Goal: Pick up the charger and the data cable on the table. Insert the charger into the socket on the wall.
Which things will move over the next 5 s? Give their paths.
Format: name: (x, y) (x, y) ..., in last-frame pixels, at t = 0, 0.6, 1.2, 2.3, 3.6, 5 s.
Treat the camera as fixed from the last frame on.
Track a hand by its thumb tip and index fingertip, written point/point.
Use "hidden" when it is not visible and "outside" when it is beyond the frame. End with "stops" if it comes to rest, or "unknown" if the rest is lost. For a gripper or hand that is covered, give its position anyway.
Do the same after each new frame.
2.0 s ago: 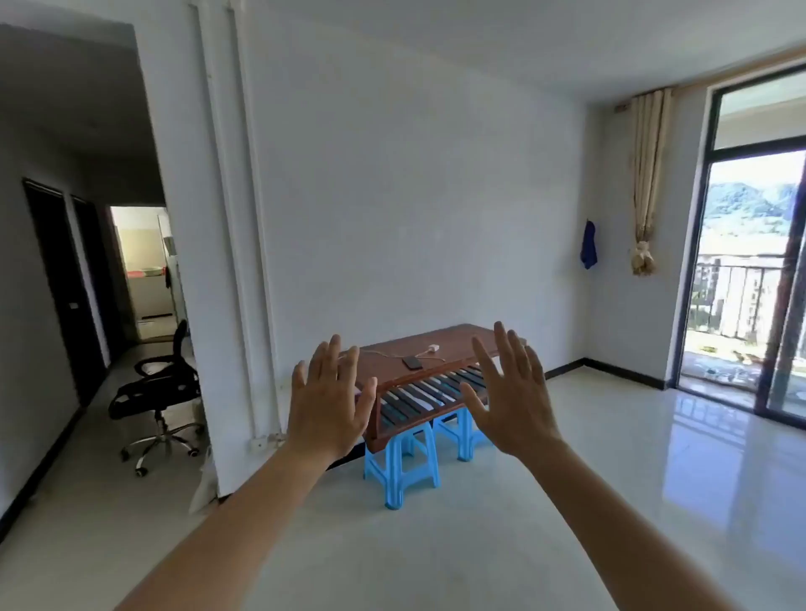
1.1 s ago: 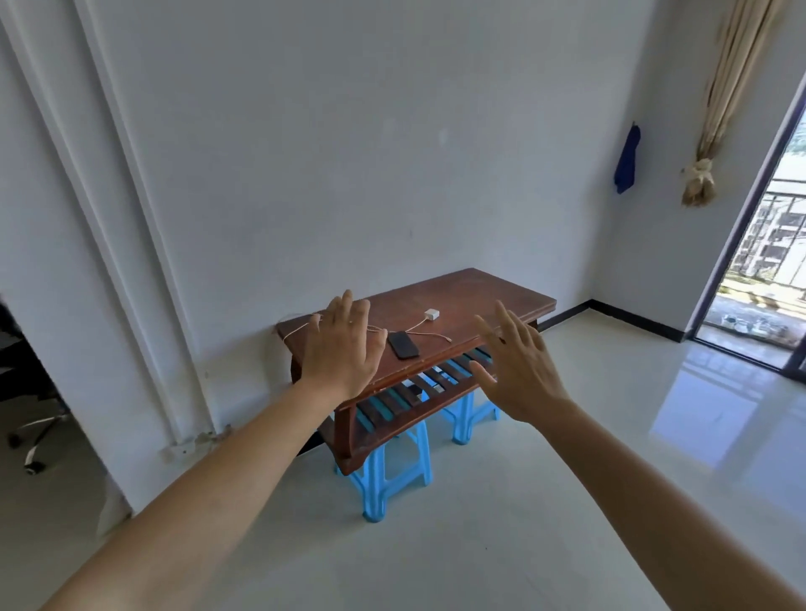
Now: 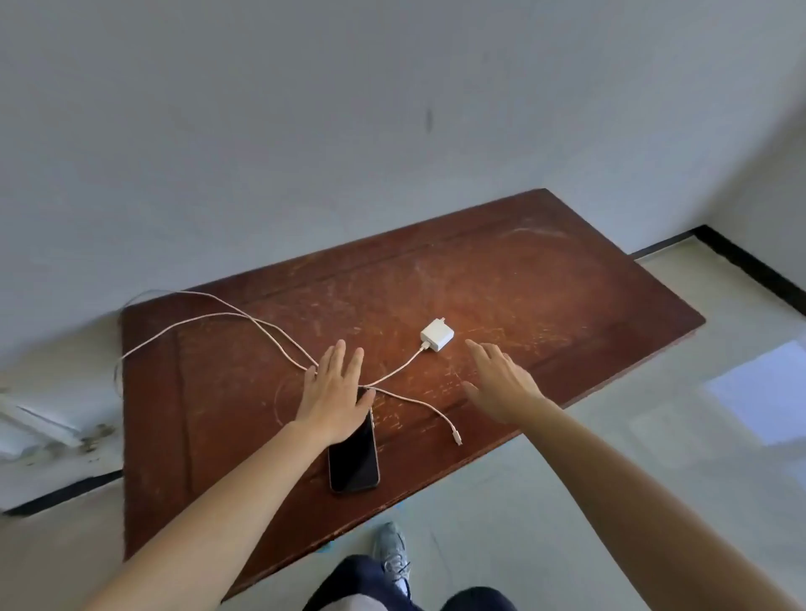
white charger plug: (437, 334) (429, 331) (431, 309) outside outside (112, 464)
white data cable: (264, 328) (284, 344) (294, 333) outside outside (87, 554)
left hand: (373, 387)/(358, 345) (378, 380)/(388, 377) (387, 345)/(387, 336) outside outside (97, 462)/(94, 445)
right hand: (465, 381)/(471, 338) (414, 329)/(444, 333) (425, 301)/(447, 311) outside outside (113, 470)/(123, 454)

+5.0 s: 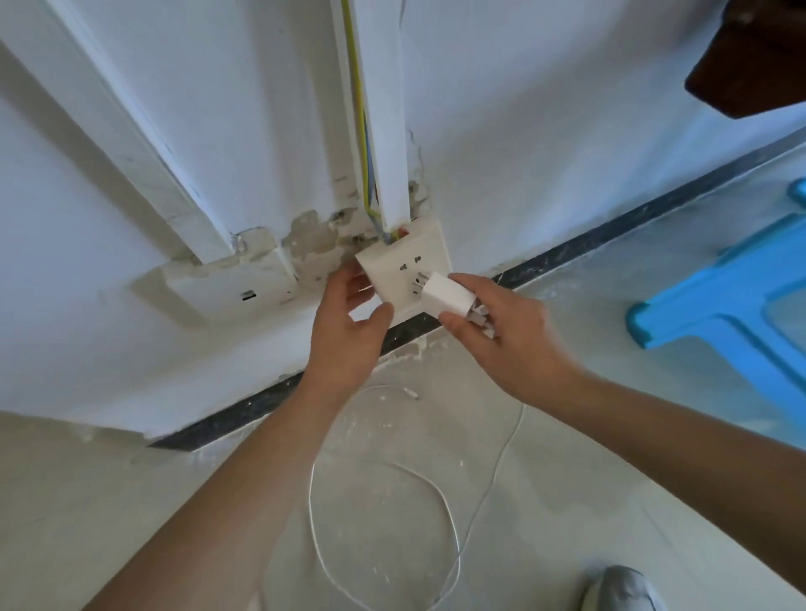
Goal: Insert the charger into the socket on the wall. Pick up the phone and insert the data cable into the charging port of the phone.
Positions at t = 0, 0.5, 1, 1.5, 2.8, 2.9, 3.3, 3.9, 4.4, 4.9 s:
white charger plug: (447, 296) (444, 293) (435, 287) (421, 276) (426, 297) (426, 297) (426, 297) (426, 297) (426, 297) hidden
white data cable: (451, 535) (443, 567) (441, 570) (446, 556) outside outside outside outside hidden hidden
left hand: (389, 300)/(367, 259) (369, 282)/(364, 269) (378, 249)/(406, 311) (369, 245)/(394, 299) (344, 387)/(330, 411) (339, 409)/(326, 408) (333, 433)/(320, 412) (299, 580)/(310, 562) unknown
right hand: (447, 314)/(451, 279) (442, 307)/(449, 276) (427, 301)/(440, 286) (414, 285)/(430, 279) (402, 438)/(391, 421) (409, 471)/(405, 436) (395, 506)/(402, 473) (379, 485)/(382, 497) unknown

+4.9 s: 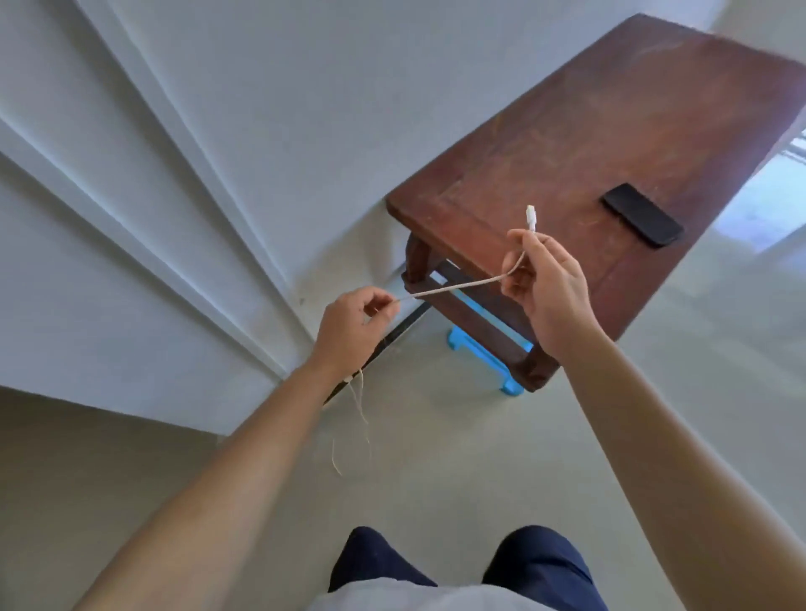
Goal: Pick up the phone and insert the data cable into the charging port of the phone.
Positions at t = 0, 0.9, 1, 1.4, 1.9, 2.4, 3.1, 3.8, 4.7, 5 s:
white data cable: (428, 292) (744, 235) (805, 244) (771, 236) (792, 157) outside outside outside outside outside
black smartphone: (642, 214) (642, 214) (642, 214) (645, 208) (653, 209) (706, 90) (710, 87) (725, 58) (733, 43) (743, 33)
left hand: (395, 303)/(393, 309) (697, 218)/(705, 235) (651, 222)/(649, 230) (692, 179)/(605, 194) (681, 180)/(647, 205) (735, 41)/(690, 77) (714, 59)/(716, 56) (726, 41)/(744, 22) (737, 20)/(738, 11) (751, 2)/(748, 2)
right hand: (522, 237)/(506, 240) outside outside (793, 143)/(776, 157) (776, 100)/(765, 113) (786, 57)/(776, 64) outside outside outside outside

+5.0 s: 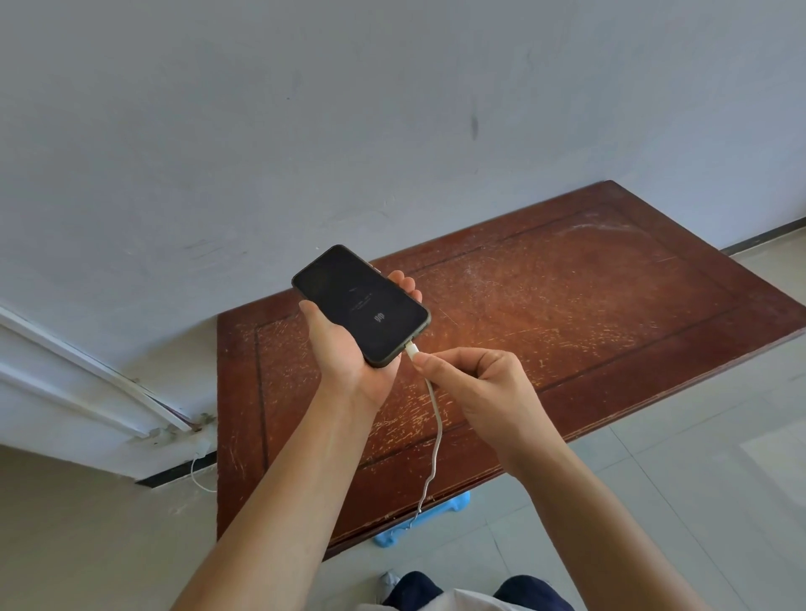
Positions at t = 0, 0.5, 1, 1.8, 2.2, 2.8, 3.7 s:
white data cable: (436, 451) (440, 450) (422, 455) (416, 465) (418, 469) (430, 482) (432, 478)
black smartphone: (361, 305) (378, 306) (384, 311) (384, 322) (390, 332) (402, 387) (405, 381)
left hand: (314, 288)/(379, 272) (333, 289)/(397, 279) (339, 287)/(402, 283) (342, 298)/(401, 297) (345, 307)/(402, 309) (381, 382)/(391, 377) (383, 382)/(389, 384)
right hand: (416, 347)/(409, 368) (423, 349)/(417, 377) (437, 358)/(427, 357) (443, 375)/(428, 371) (443, 386)/(432, 383) (443, 421)/(433, 417) (444, 412)/(435, 404)

